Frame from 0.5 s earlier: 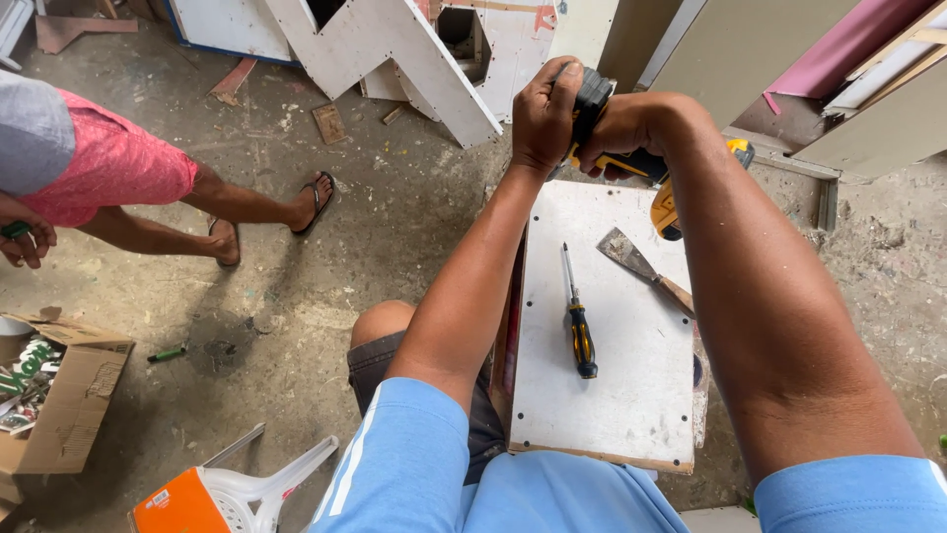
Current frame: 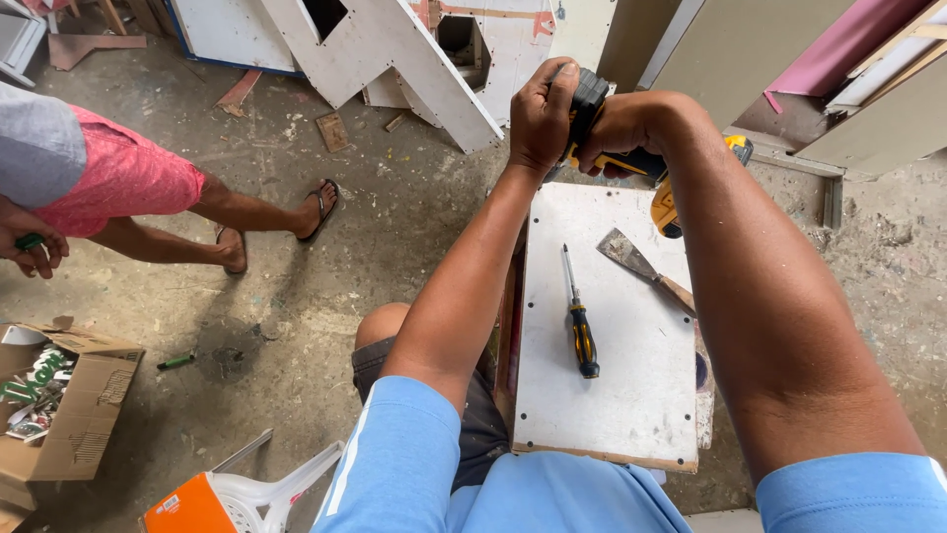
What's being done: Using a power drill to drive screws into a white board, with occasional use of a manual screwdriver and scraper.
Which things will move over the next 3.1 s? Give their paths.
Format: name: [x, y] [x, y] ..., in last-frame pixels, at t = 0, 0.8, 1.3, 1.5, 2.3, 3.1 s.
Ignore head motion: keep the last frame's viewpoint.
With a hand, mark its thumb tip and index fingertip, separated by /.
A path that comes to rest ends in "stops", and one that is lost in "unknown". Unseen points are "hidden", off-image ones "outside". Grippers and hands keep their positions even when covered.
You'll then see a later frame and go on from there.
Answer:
left hand: [568, 69]/[580, 82] [567, 63]/[577, 74] [574, 60]/[583, 75] [570, 58]/[580, 73] [592, 54]/[593, 73] [586, 56]/[588, 74]

